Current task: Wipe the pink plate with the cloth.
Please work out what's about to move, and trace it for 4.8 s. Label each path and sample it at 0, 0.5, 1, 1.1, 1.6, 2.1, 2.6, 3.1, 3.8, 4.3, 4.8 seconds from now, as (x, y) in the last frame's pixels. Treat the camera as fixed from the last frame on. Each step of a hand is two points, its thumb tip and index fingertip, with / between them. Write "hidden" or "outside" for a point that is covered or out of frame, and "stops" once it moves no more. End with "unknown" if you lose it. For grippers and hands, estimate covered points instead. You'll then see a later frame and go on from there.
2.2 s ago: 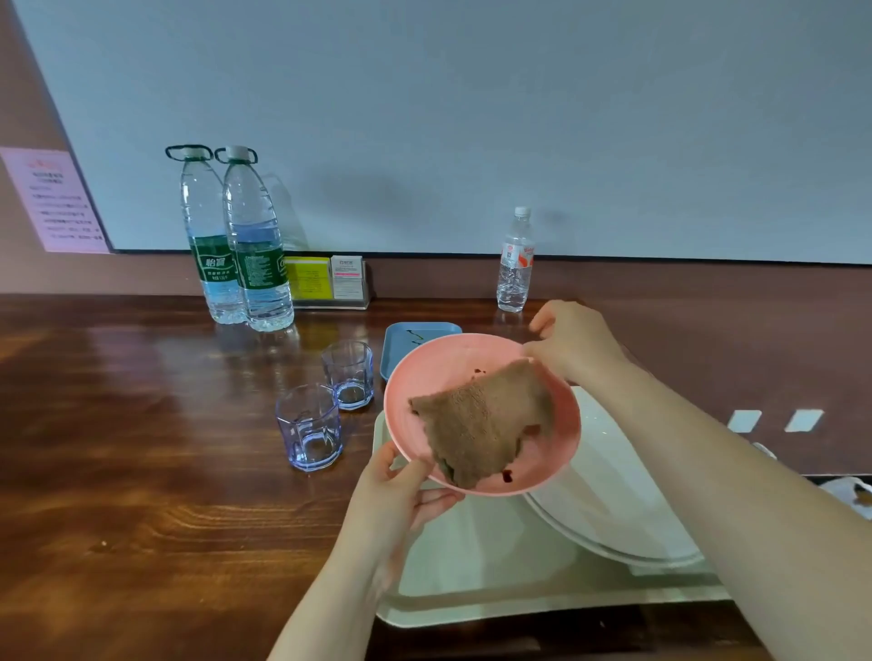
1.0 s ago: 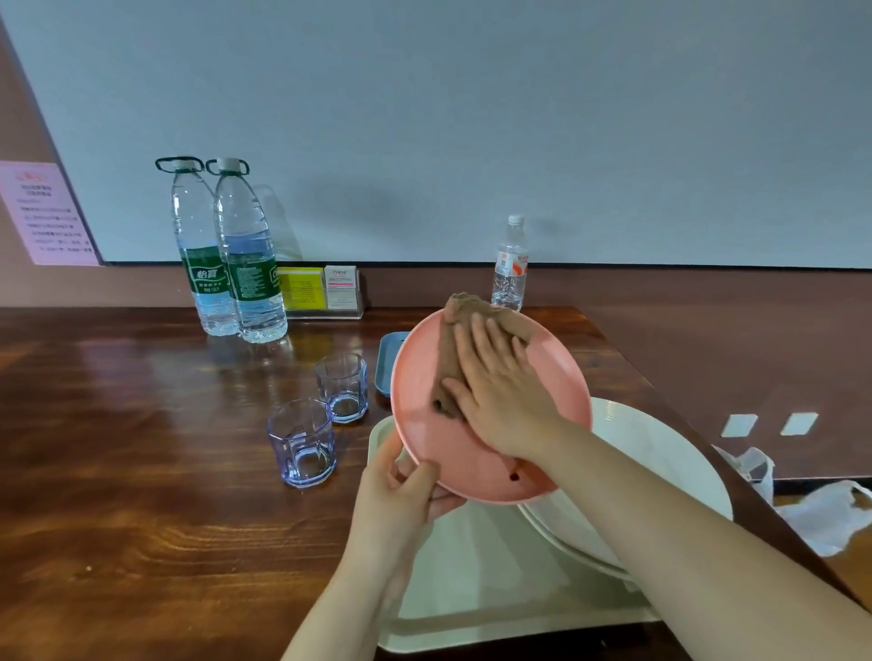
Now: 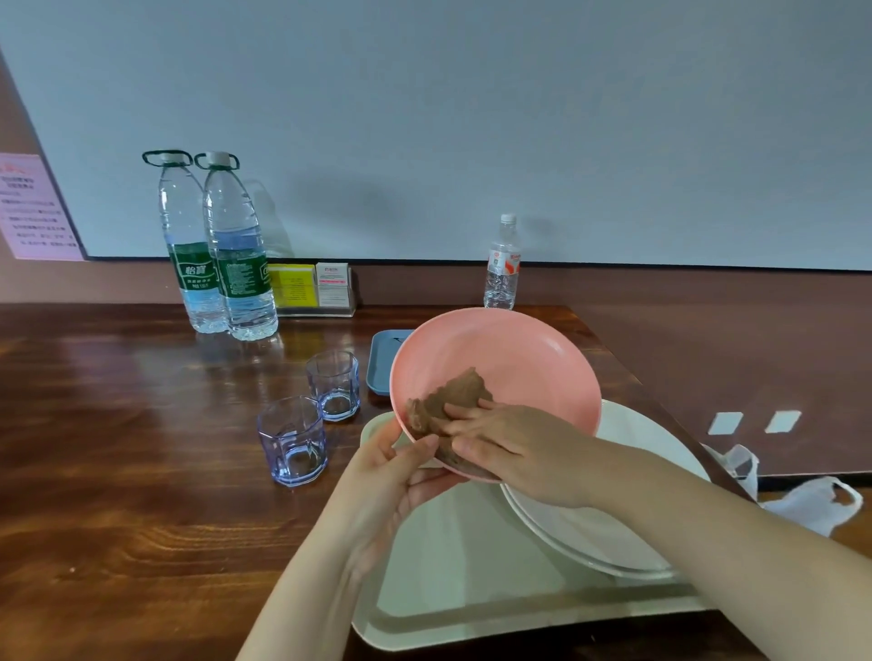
pink round plate: (495, 393) (457, 379) (464, 383) (453, 388) (465, 410) (450, 409) (463, 385) (461, 377) (475, 400) (505, 476) (468, 423)
brown cloth: (450, 413) (522, 415) (470, 439) (495, 432) (528, 393) (517, 413) (478, 436) (540, 365) (537, 346) (453, 405) (525, 342)
left hand: (439, 438)/(452, 414) (394, 438)/(408, 407) (404, 442)/(419, 418) (393, 441)/(408, 417) (403, 454)/(418, 423) (391, 443)/(409, 428) (421, 436)/(442, 426) (329, 306)/(339, 309) (444, 394)/(441, 346) (487, 438)/(497, 401) (455, 437)/(454, 388)
right hand: (450, 437)/(417, 421) (523, 445)/(501, 447) (480, 502)/(451, 489) (506, 480)/(483, 480) (543, 491)/(532, 413) (531, 524)/(492, 408) (483, 474)/(458, 456) (524, 323)/(506, 316) (523, 277)/(500, 314) (414, 338)/(463, 370) (465, 279)/(479, 315)

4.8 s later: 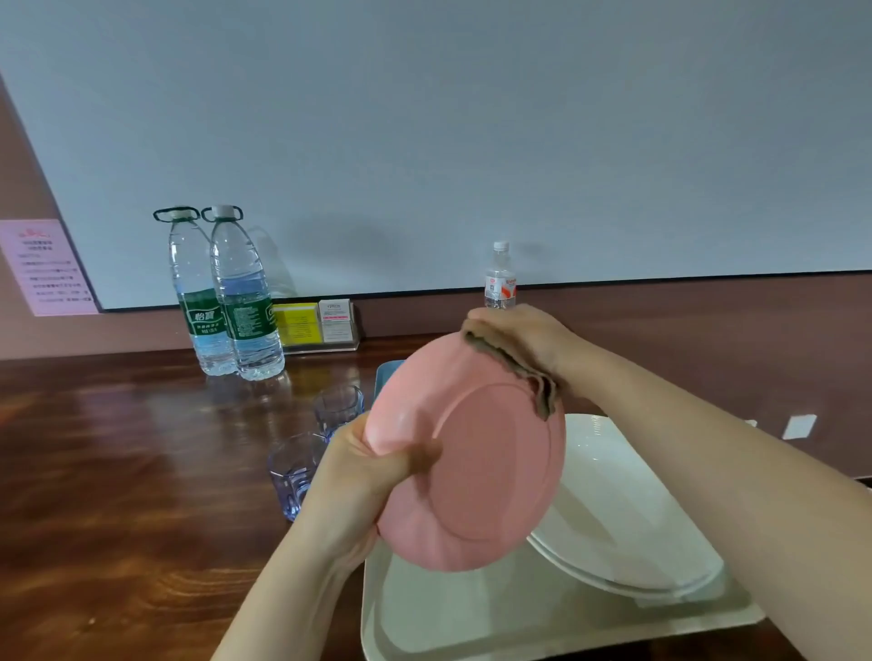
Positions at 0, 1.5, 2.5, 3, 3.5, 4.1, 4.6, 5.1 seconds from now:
pink round plate: (466, 451) (445, 438) (490, 478) (507, 492) (484, 431) (433, 385) (506, 456) (433, 379)
brown cloth: (518, 368) (539, 406) (589, 409) (548, 415) (559, 369) (526, 431) (500, 372) (504, 454)
left hand: (454, 466)/(450, 418) (405, 425)/(394, 387) (335, 349)/(428, 374) (499, 466)/(499, 424) (466, 434)/(450, 379) (395, 397)/(376, 370) (473, 455)/(459, 401) (388, 391)/(367, 383)
right hand: (457, 312)/(472, 346) (495, 347)/(487, 373) (512, 390)/(501, 392) (479, 418)/(501, 411) (483, 320)/(505, 345) (514, 349)/(484, 380) (428, 318)/(485, 347) (494, 373)/(486, 394)

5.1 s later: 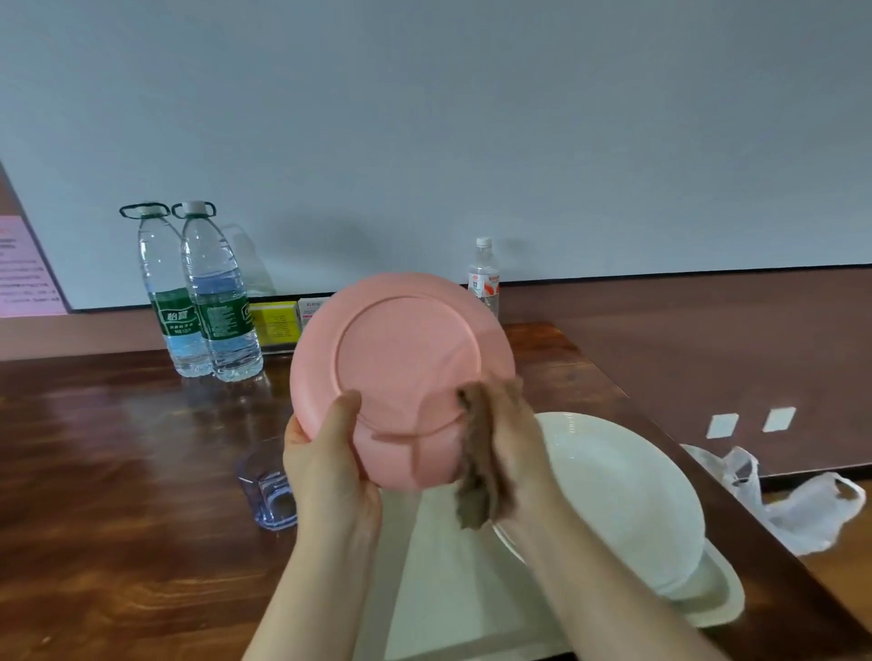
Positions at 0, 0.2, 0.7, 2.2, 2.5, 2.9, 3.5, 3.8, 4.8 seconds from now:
pink round plate: (403, 380) (414, 392) (436, 490) (418, 446) (427, 455) (418, 454) (470, 503) (461, 507) (430, 394)
brown cloth: (477, 457) (445, 486) (546, 504) (428, 432) (457, 434) (481, 459) (500, 428) (509, 415) (495, 504)
left hand: (356, 394)/(333, 386) (390, 404)/(364, 392) (356, 461)/(400, 433) (379, 435)/(422, 427) (388, 442)/(421, 428) (369, 453)/(413, 434) (387, 427)/(418, 441) (404, 493)/(438, 459) (470, 463)/(454, 437)
right hand: (467, 373)/(458, 395) (455, 409)/(447, 420) (517, 421)/(488, 446) (395, 431)/(386, 359) (457, 419)/(449, 353) (470, 459)/(466, 389) (362, 410)/(380, 451) (457, 331)/(479, 400) (472, 416)/(446, 414)

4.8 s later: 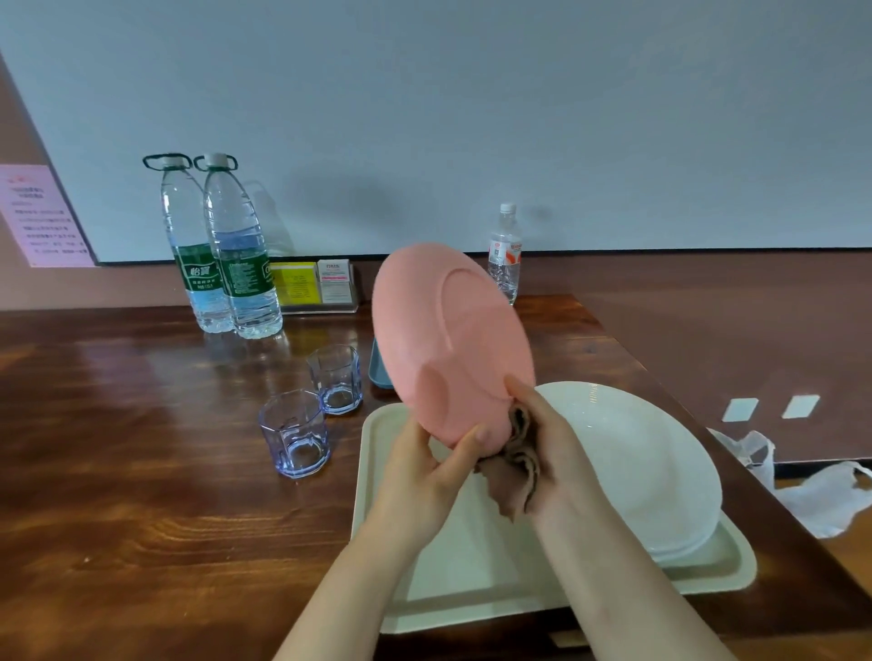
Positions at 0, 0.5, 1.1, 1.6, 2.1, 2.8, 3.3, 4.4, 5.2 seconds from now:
pink round plate: (452, 350) (441, 380) (469, 415) (429, 375) (492, 402) (494, 427) (507, 426) (537, 474) (563, 371)
brown cloth: (512, 461) (508, 417) (511, 372) (423, 390) (474, 406) (465, 357) (428, 372) (481, 366) (464, 420)
left hand: (491, 418)/(476, 392) (364, 373)/(434, 381) (429, 473)/(418, 379) (415, 433)/(375, 360) (525, 455)/(532, 405) (471, 360)/(468, 363) (443, 364)/(427, 380) (473, 364)/(480, 377) (461, 402)/(464, 389)
right hand: (494, 375)/(467, 372) (508, 396)/(505, 419) (506, 409)/(495, 346) (525, 350)/(562, 307) (559, 407)/(528, 402) (572, 417)/(552, 405) (598, 417)/(572, 403) (521, 356)/(533, 380) (629, 376)/(618, 363)

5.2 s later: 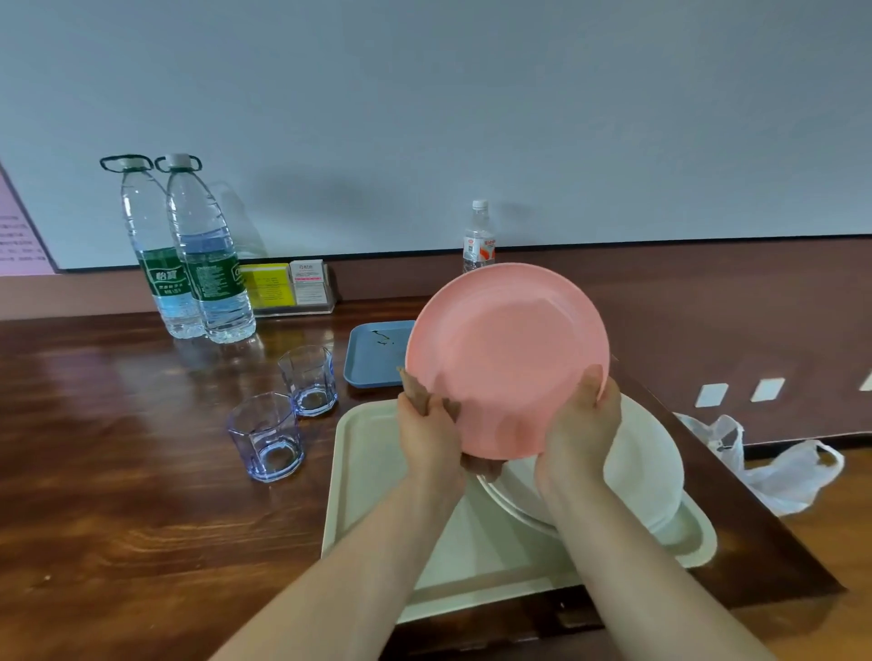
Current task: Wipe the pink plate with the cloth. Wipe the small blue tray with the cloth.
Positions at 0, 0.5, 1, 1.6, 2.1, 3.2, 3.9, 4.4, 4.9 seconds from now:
pink round plate: (507, 361) (506, 439) (530, 376) (582, 401) (580, 442) stops
brown cloth: (436, 416) (451, 353) (437, 374) (455, 437) (445, 456) (353, 409) (385, 422) (412, 432) (414, 458)
small blue tray: (380, 353) (380, 353) (380, 353) (380, 353) (380, 353) (333, 333) (334, 300) (369, 381) (414, 390)
left hand: (432, 398)/(434, 385) (443, 358)/(454, 362) (442, 391)/(449, 379) (436, 389)/(454, 392) (422, 417)/(444, 418) (313, 388)/(352, 373) unknown
right hand: (592, 365)/(582, 353) (548, 335)/(544, 369) (639, 365)/(617, 361) (675, 372)/(657, 375) (640, 395)/(628, 404) (434, 370)/(445, 370) (480, 325)/(482, 324) (550, 393)/(545, 400) (499, 433)/(527, 387)

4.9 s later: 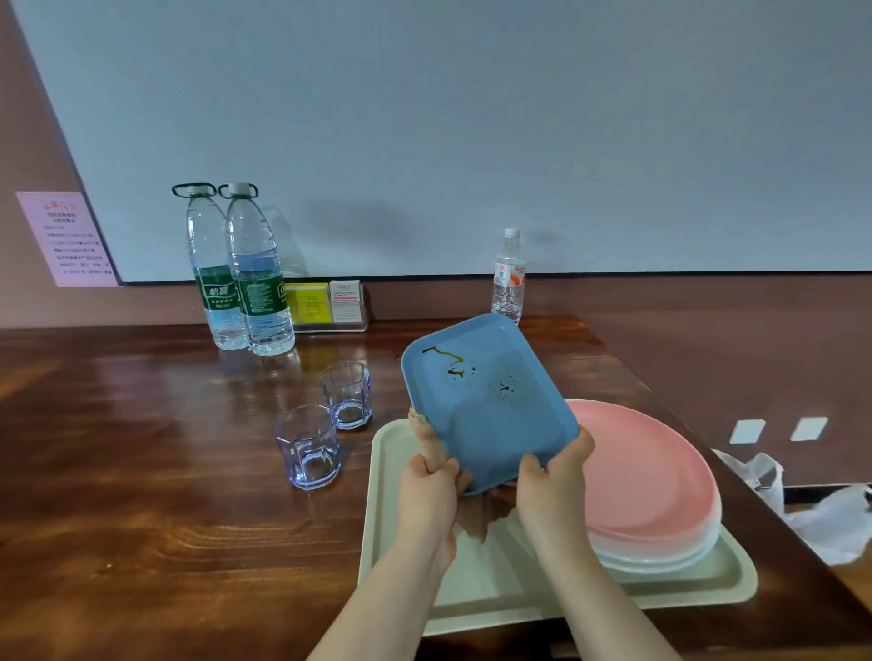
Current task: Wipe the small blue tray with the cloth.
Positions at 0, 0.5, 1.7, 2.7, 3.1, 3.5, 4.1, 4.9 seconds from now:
brown cloth: (450, 474) (430, 485) (447, 478) (409, 499) (433, 495) (418, 495) (387, 456) (402, 447)
small blue tray: (489, 402) (473, 424) (477, 371) (466, 417) (449, 386) (450, 402) (458, 447) (474, 468)
left hand: (449, 466)/(457, 455) (429, 449)/(443, 454) (429, 447)/(432, 433) (409, 465)/(416, 461) (419, 462)/(424, 451) (413, 468)/(425, 459) (404, 461)/(414, 450) (445, 459)/(432, 417)
right hand: (534, 454)/(562, 411) (541, 463)/(546, 423) (482, 417)/(508, 402) (521, 438)/(515, 410) (496, 437)/(527, 384) (518, 445)/(504, 391) (513, 467)/(534, 421) (550, 449)/(541, 435)

